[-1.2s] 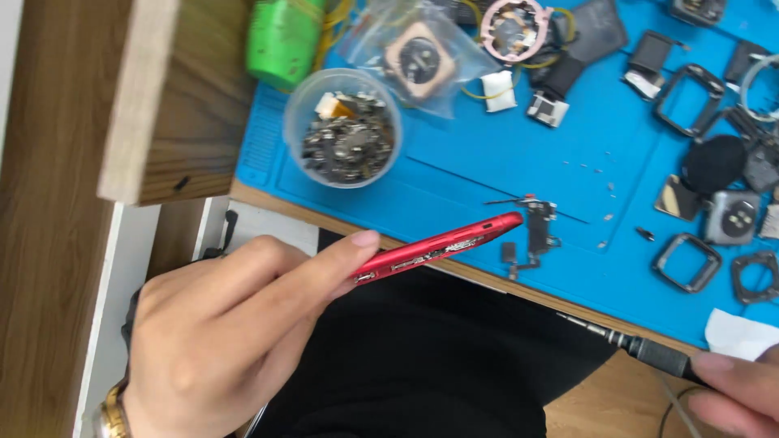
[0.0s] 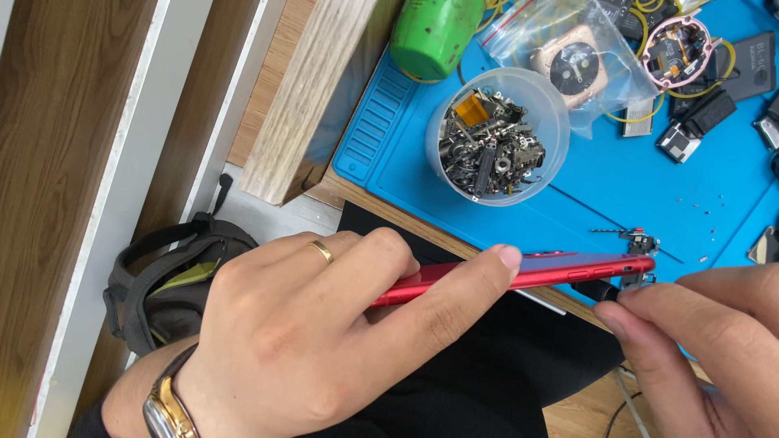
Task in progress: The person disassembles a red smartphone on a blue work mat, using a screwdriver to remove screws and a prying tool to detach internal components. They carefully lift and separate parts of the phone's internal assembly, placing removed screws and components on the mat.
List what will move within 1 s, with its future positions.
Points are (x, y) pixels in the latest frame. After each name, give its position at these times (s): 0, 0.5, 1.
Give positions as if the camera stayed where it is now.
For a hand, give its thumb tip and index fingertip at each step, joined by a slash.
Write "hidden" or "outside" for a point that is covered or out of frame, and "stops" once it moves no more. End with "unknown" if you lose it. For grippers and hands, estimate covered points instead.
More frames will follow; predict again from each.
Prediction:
red smartphone: (505, 275) (506, 264) (509, 260)
left hand: (434, 261)/(503, 243) (426, 243)/(508, 233) (421, 238)/(506, 226)

